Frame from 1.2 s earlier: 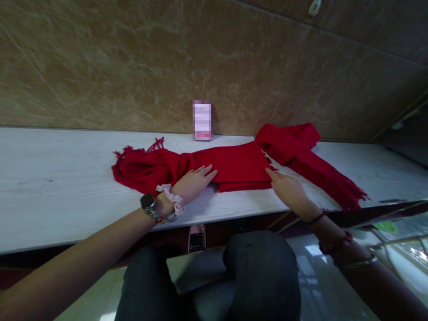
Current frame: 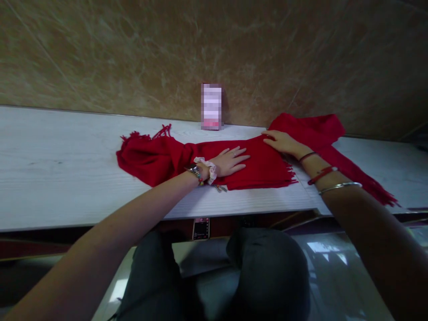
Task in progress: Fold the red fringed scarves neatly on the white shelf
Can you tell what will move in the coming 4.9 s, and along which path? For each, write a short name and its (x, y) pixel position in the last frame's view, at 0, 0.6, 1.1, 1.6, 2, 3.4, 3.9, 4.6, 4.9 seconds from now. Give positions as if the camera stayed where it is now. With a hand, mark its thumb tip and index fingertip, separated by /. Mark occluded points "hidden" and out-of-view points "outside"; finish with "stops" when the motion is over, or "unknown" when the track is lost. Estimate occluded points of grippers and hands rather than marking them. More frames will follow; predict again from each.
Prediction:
red fringed scarf: (209, 156) (209, 158) (207, 158) (204, 159) (197, 163) stops
right hand: (264, 140)/(260, 135) (265, 137)/(265, 136) (264, 137)/(262, 139) (267, 146)/(263, 135) (267, 180)/(259, 168) (279, 183)/(270, 179) (263, 166)/(263, 155) (258, 153)/(258, 147) (247, 157)/(248, 147)

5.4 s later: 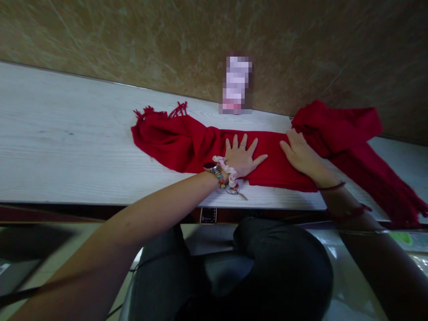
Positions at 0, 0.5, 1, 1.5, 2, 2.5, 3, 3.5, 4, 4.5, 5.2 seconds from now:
red fringed scarf: (221, 150) (221, 150) (221, 150) (221, 150) (221, 150) (227, 145) (232, 138) (236, 141) (230, 148) (231, 146) (224, 143)
right hand: (278, 145)/(279, 133) (278, 146)/(278, 138) (286, 146)/(289, 138) (283, 154)/(282, 144) (269, 144)/(268, 135) (270, 152)/(262, 145) (275, 171)/(261, 161) (286, 167)/(278, 166) (283, 178)/(274, 179) (281, 180)/(269, 179) (271, 165)/(270, 150)

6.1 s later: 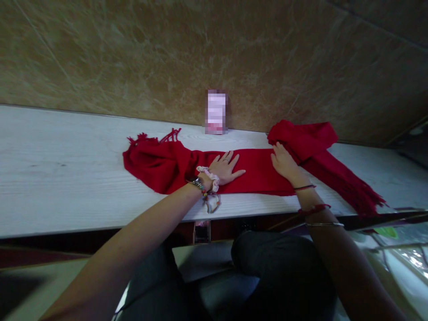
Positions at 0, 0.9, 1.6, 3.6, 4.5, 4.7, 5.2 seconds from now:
red fringed scarf: (209, 163) (218, 172) (215, 167) (212, 168) (213, 168) (210, 169) (209, 169)
left hand: (244, 170)/(237, 155) (155, 152)/(151, 140) (116, 147)/(115, 137) (154, 152)/(177, 147) (74, 169)/(85, 175) (58, 179)/(70, 186) unknown
right hand: (270, 154)/(270, 146) (221, 168)/(216, 156) (202, 193)/(197, 178) (205, 191)/(197, 183) (206, 190)/(194, 186) (208, 189)/(194, 185) (207, 195)/(194, 192)

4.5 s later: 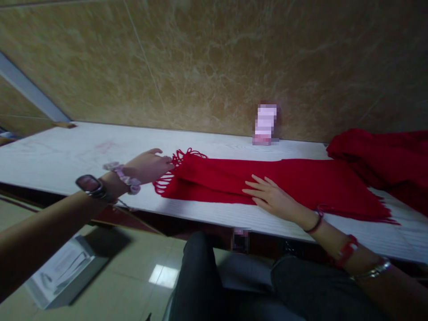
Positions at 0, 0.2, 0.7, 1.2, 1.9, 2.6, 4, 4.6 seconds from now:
red fringed scarf: (264, 178) (263, 179) (262, 179) (261, 180) (261, 180) (261, 180) (252, 181) (252, 179)
left hand: (165, 168)/(169, 173) (157, 173)/(161, 179) unknown
right hand: (254, 199)/(241, 192) (255, 198)/(242, 192) (254, 204)/(242, 198) (251, 208)/(239, 197) (249, 210)/(238, 196) (234, 177)/(235, 165) (230, 207)/(226, 196) (231, 201)/(223, 199)

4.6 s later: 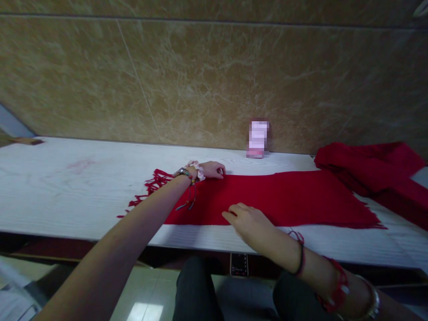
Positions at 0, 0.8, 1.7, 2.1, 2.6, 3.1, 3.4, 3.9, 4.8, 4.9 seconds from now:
left hand: (223, 178)/(224, 177) (221, 177)/(222, 176) (206, 214)/(213, 213) (199, 217)/(210, 213) (226, 222)/(236, 215) (230, 202)/(239, 194) (215, 184)/(218, 174) (195, 192)/(201, 182) (222, 177)/(220, 176) (223, 175)/(221, 174)
right hand: (233, 221)/(224, 219) (232, 210)/(228, 211) (248, 213)/(243, 217) (255, 214)/(252, 217) (254, 219)/(250, 219) (254, 221)/(246, 219) (255, 220)/(246, 219) (256, 220)/(247, 219) (223, 216)/(222, 221) (224, 213)/(224, 219)

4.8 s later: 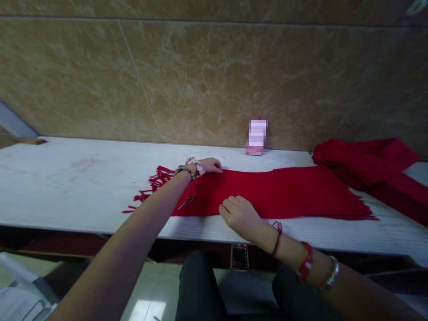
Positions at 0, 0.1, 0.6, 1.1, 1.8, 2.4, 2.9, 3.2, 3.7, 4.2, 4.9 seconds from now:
red fringed scarf: (253, 192) (254, 190) (294, 177) (307, 192) (307, 183) (303, 185) (307, 185) (309, 182) (303, 194) (233, 184) (231, 183)
left hand: (222, 173)/(220, 173) (224, 171)/(222, 171) (287, 130)/(288, 128) (310, 167)/(309, 159) (296, 201)/(315, 193) (292, 203)/(310, 198) (314, 220)/(318, 199) (319, 206)/(324, 196) (309, 184)/(307, 176) (237, 177)/(241, 167) (226, 173)/(224, 161)
right hand: (224, 210)/(223, 214) (225, 207)/(225, 213) (348, 173)/(332, 165) (358, 202)/(340, 189) (360, 201)/(337, 192) (362, 208)/(338, 200) (322, 163)/(321, 158) (333, 160)/(332, 151) (324, 172)/(313, 163) (261, 162)/(257, 153) (250, 170)/(244, 165)

